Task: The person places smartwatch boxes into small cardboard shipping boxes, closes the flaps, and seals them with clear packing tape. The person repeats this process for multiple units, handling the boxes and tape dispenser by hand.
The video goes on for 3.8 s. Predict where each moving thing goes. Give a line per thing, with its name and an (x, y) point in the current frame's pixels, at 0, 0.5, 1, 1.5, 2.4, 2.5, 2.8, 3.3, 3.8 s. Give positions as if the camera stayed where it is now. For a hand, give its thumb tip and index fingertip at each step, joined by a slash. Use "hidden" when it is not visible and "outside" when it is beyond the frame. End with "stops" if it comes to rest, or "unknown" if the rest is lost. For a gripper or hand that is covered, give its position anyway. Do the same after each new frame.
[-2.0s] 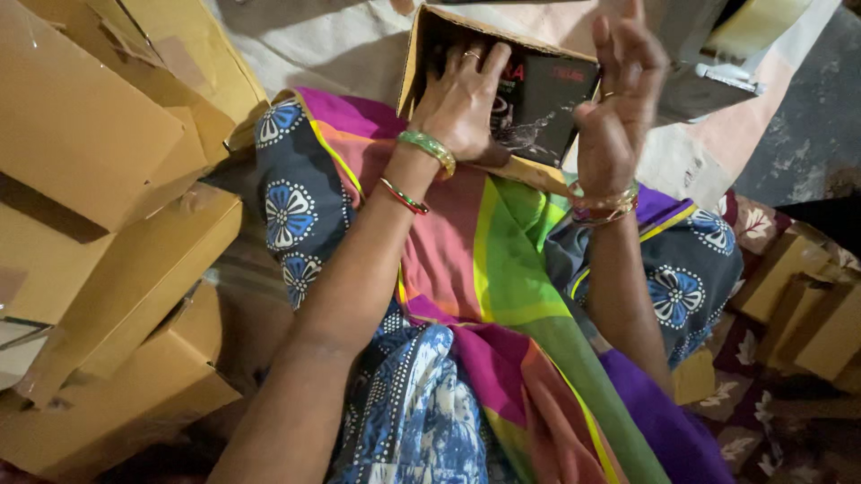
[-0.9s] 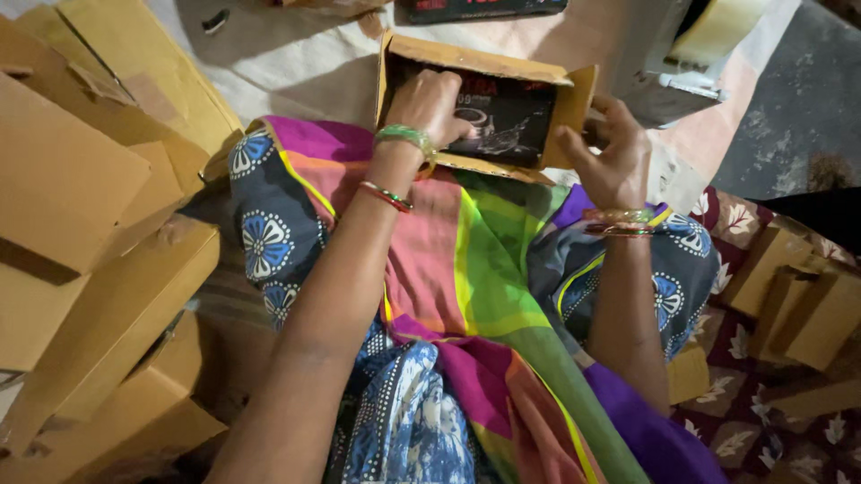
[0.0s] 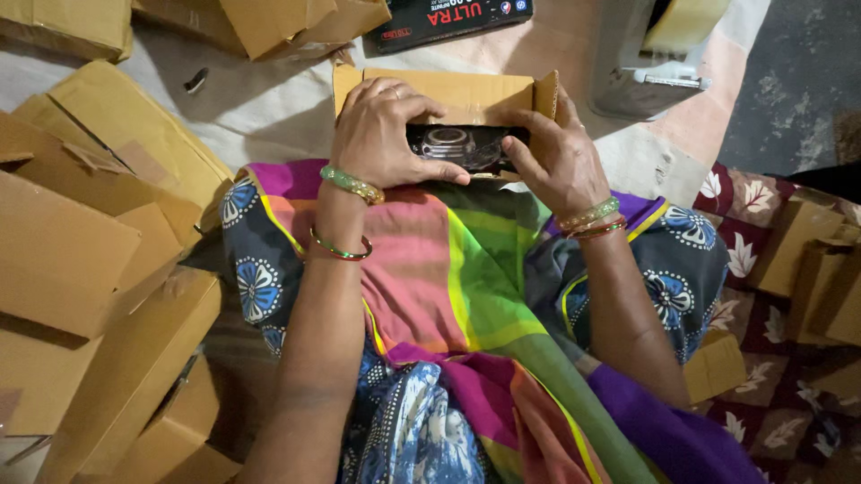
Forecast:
black ULTRA smartwatch box: (455, 142) (453, 124) (448, 117) (436, 101) (438, 120) (437, 120) (441, 124) (459, 116) (456, 97)
left hand: (462, 175)/(432, 119) (441, 125)/(441, 65) (445, 137)/(428, 89) (374, 62)/(360, 80) (381, 97)/(366, 89) (380, 98)/(364, 92) (390, 95)/(378, 74) (435, 126)/(412, 68) (411, 116)/(374, 40)
right hand: (509, 146)/(512, 117) (526, 145)/(539, 95) (480, 192)/(498, 137) (501, 158)/(533, 70) (480, 189)/(520, 63) (479, 189)/(521, 62) (477, 217)/(465, 113) (512, 153)/(506, 100) (507, 150)/(538, 70)

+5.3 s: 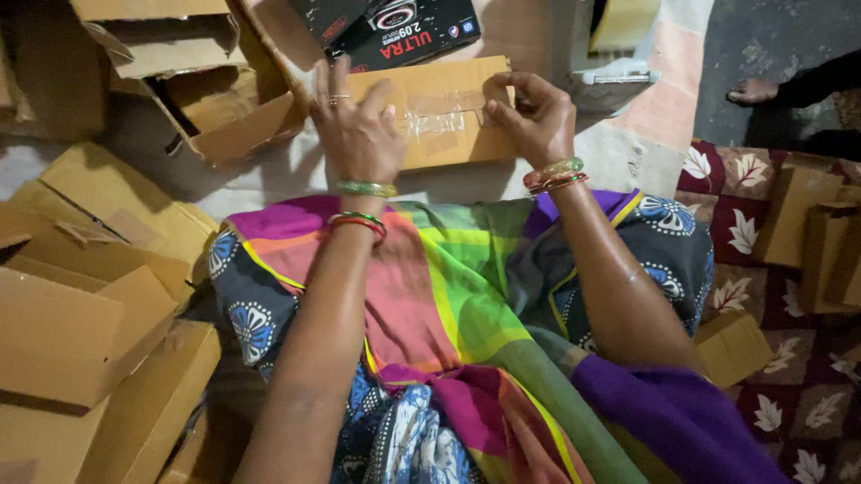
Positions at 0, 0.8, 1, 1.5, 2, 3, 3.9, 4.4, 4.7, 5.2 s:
small brown cardboard box with top flaps: (428, 113) (427, 118) (426, 117) (424, 115) (427, 121) (430, 119) (423, 116) (430, 119) (426, 84) (443, 122)
strip of clear packing tape: hidden hidden (613, 61) (610, 79) (606, 113) (414, 123) (419, 117) (431, 122) (437, 116) hidden
left hand: (386, 113)/(382, 85) (473, 178)/(444, 83) (471, 176)/(443, 82) (466, 174)/(439, 80) (437, 146)/(409, 59) (405, 114)/(388, 65) (383, 81)/(326, 74) (400, 125)/(350, 121) (366, 119)/(329, 66) (376, 120)/(351, 107)
right hand: (491, 103)/(499, 80) (611, 52)/(626, 75) (610, 55)/(618, 67) (624, 83)/(623, 104) (622, 118)/(624, 122) (424, 125)/(466, 13) (381, 84)/(383, 27) (470, 84)/(511, 51) (535, 51)/(533, 54) (387, 153)/(402, 95)

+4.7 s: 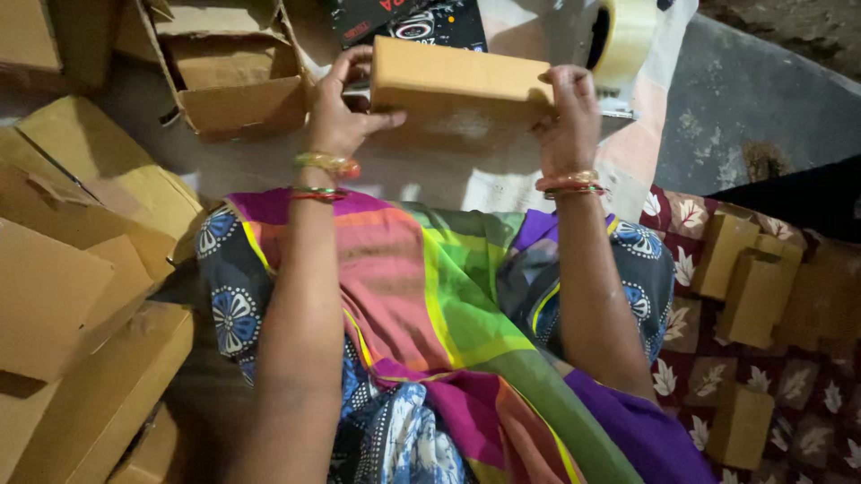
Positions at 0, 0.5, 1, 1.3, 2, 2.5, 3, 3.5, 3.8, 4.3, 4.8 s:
small brown cardboard box with top flaps: (461, 94) (466, 133) (465, 138) (468, 141) (453, 144) (455, 145) (465, 151) (797, 274) (725, 370) hidden hidden
black ULTRA smartwatch box: (374, 12) (374, 12) (374, 12) (374, 12) (374, 12) (374, 12) (374, 12) (374, 12) (374, 12) (374, 12) (410, 29)
strip of clear packing tape: (467, 125) hidden hidden hidden (450, 144) (456, 148) (462, 152) (812, 270) hidden hidden hidden
left hand: (403, 116)/(377, 63) (401, 123)/(378, 109) (415, 133)/(391, 133) (419, 133)/(403, 134) (393, 125)/(380, 102) (398, 129)/(383, 125) (408, 118)/(405, 105) (329, 74)/(326, 71) (272, 77)/(253, 65) (395, 94)/(366, 60) (378, 85)/(356, 66)
right hand: (560, 81)/(556, 84) (411, 153)/(433, 103) (451, 111)/(492, 62) (501, 122)/(558, 106) (479, 133)/(503, 100) (425, 140)/(464, 89) (513, 151)/(540, 125) (741, 248)/(782, 235) (719, 261)/(754, 251) (537, 115)/(546, 61) (466, 43)/(461, 4)

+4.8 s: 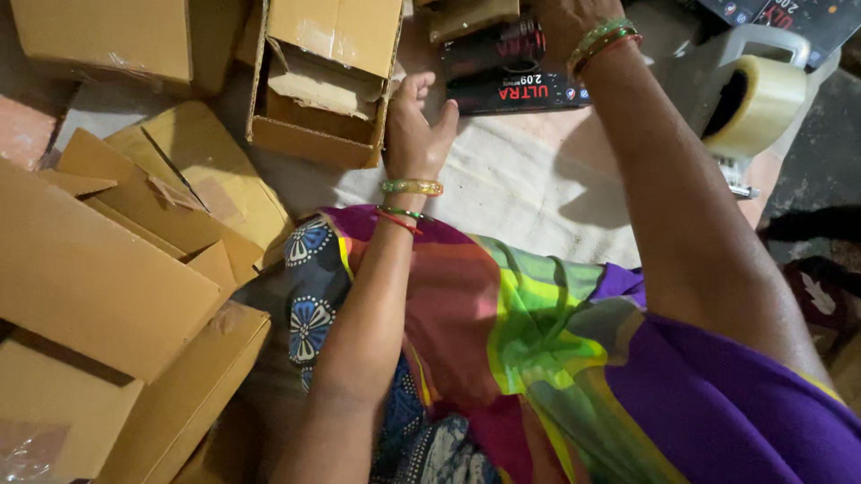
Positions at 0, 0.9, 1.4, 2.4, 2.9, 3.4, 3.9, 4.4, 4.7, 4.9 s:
black ULTRA smartwatch box: (495, 47) (576, 205) (578, 209) (572, 198) (595, 195) (609, 187) (625, 189) (599, 188) (603, 189) (607, 183)
left hand: (453, 103)/(433, 79) (538, 218)/(544, 198) (533, 170)/(542, 158) (524, 167)/(526, 138) (492, 118)/(530, 131) (512, 131)/(526, 118) (519, 133)/(533, 125) (544, 169)/(542, 169) (542, 167)/(549, 175) (537, 160)/(549, 172)
right hand: (548, 65)/(549, 24) (551, 210)/(587, 182) (550, 223)/(579, 167) (569, 212)/(589, 162) (630, 193)/(616, 161) (648, 178)/(608, 167) (661, 180)/(619, 168) (558, 220)/(599, 156) (537, 242)/(590, 161) (542, 240)/(578, 162)

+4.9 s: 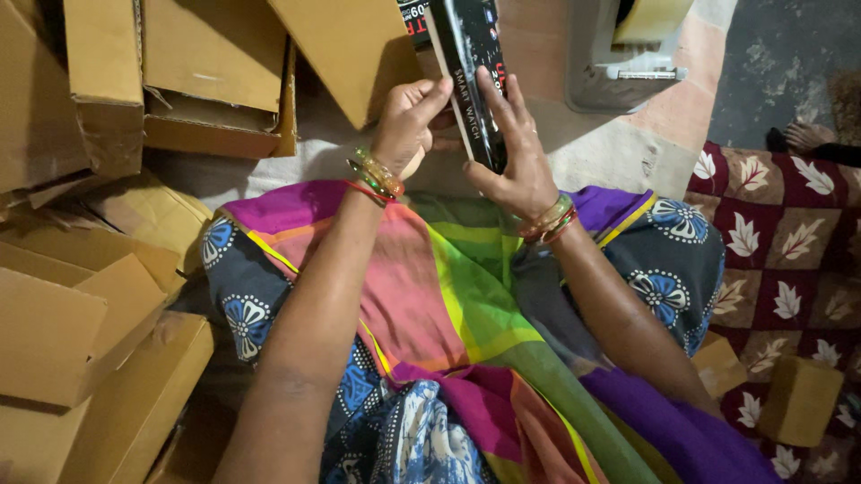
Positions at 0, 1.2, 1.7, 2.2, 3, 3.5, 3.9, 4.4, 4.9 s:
black ULTRA smartwatch box: (474, 83) (579, 55) (730, 67) (714, 95) (676, 130) (611, 113) (485, 83) (524, 100) hidden
slim brown cardboard box with end flap: (347, 48) (387, 36) (499, 92) (472, 89) (471, 91) (486, 117) (481, 91) (496, 100) (487, 103)
left hand: (445, 83)/(463, 94) (411, 62)/outside (515, 158)/(485, 134) (508, 137)/(484, 133) (543, 140)/(498, 11) (537, 182)/(506, 33) (512, 132)/outside (505, 108)/(476, 45) (485, 86)/(452, 24)
right hand: (468, 170)/(484, 75) (697, 86)/(686, 69) outside/(860, 99) outside (822, 207)/(833, 168) (673, 89)/(730, 64) (551, 83)/(625, 0) (598, 95)/(566, 69) (530, 109)/(548, 62)

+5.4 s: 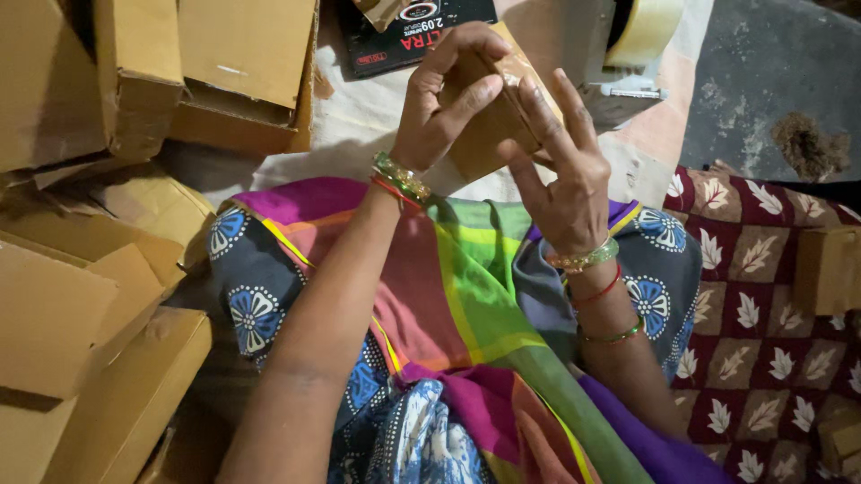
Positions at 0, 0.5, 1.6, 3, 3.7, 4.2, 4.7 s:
slim brown cardboard box with end flap: (498, 108) (514, 111) (498, 101) (462, 119) (467, 119) (495, 113) (450, 108)
strip of clear packing tape: hidden hidden (643, 94) (489, 69) (478, 62) (539, 75) (514, 105)
left hand: (493, 83)/(497, 57) (513, 122)/(505, 89) (497, 115)/(492, 65) (491, 105)/(477, 60) (470, 60)/(476, 21) (479, 131)/(471, 89) (397, 103)/(377, 95)
right hand: (511, 138)/(528, 88) (534, 138)/(535, 101) (652, 99)/(646, 111) (500, 83)/(513, 77) (479, 79)/(478, 57) (528, 95)/(547, 80) (522, 116)/(534, 92)

